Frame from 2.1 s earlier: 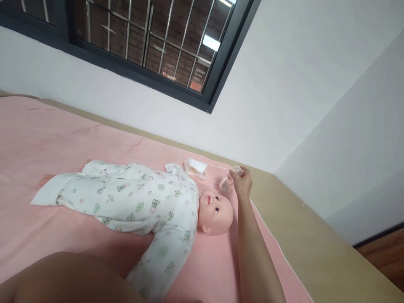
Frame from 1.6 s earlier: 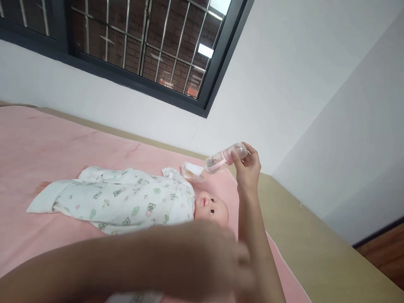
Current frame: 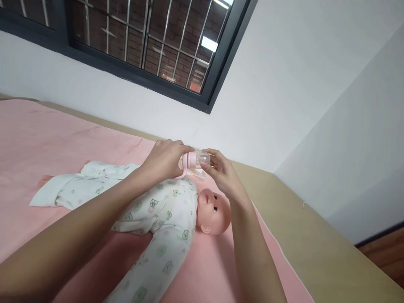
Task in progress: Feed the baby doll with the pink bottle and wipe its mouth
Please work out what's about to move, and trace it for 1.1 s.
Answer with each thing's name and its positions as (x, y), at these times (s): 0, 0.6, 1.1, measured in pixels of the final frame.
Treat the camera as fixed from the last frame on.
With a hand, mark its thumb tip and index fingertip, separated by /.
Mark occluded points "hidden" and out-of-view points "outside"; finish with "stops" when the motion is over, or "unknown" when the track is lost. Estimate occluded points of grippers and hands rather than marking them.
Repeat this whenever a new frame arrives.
pink baby bottle: (183, 161) (171, 154) (173, 150)
clear bottle cap: (203, 159) (225, 157) (220, 186)
left hand: (181, 165)/(191, 158) (168, 162)/(177, 149) (180, 162)/(176, 146)
right hand: (201, 161)/(202, 154) (226, 161)/(229, 151) (217, 186)/(222, 178)

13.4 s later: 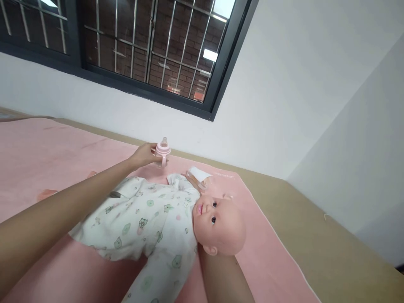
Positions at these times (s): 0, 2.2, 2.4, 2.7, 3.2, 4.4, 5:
pink baby bottle: (162, 154) (152, 162) stops
baby doll in white pajamas: hidden (162, 238) (163, 235) (164, 236) (164, 238) (154, 225) (154, 225)
white tissue: (200, 174) (200, 174) (200, 174) (200, 174) (200, 174) hidden (219, 182)
left hand: (167, 162)/(165, 153) (241, 200)/(232, 222) (240, 194)/(233, 217) (241, 199)/(236, 211) (240, 211)/(228, 218) unknown

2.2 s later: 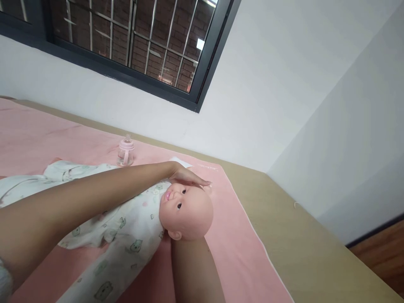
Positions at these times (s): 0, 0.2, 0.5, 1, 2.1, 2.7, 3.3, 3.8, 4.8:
baby doll in white pajamas: (117, 221) (116, 217) (120, 219) (126, 223) (120, 213) stops
white tissue: (181, 162) (181, 162) (181, 162) (181, 162) hidden (192, 169) (163, 178) (158, 178) (176, 190)
left hand: (212, 186)/(205, 208) (212, 181)/(206, 203) (212, 185)/(210, 198) (213, 197)/(203, 205) unknown

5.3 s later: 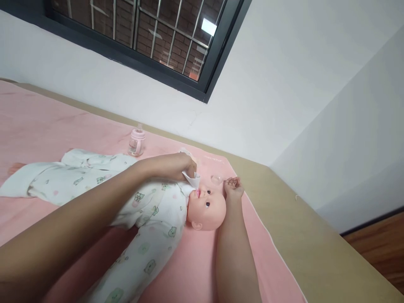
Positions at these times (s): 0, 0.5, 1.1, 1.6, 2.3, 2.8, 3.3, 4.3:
white tissue: (191, 182) (190, 185) (191, 191) (195, 181) (192, 184) (191, 186) (193, 192) (193, 182)
left hand: (184, 181)/(181, 186) (177, 181)/(189, 194) (179, 185)/(183, 194) (184, 179)/(184, 184) (182, 182)/(181, 178) (179, 182)/(180, 183) (180, 188)/(182, 186) (181, 179)/(183, 179)
right hand: (243, 176)/(238, 174) (241, 173)/(237, 172) (242, 174)/(238, 172) (235, 181)/(238, 180) (235, 181)/(238, 180) (235, 181)/(238, 179) (235, 181)/(238, 179) (242, 176)/(238, 174)

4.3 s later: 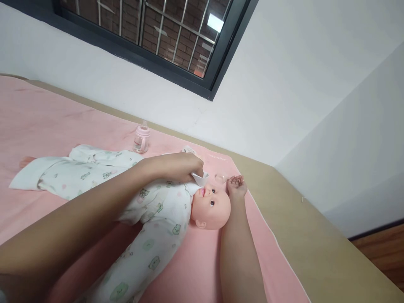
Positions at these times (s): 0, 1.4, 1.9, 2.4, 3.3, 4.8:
white tissue: (198, 180) (196, 190) (200, 183) stops
left hand: (186, 177)/(187, 177) (186, 185)/(186, 187) (184, 174)/(192, 177) (181, 175)/(189, 178) (182, 173)/(190, 176) (181, 174)/(188, 182)

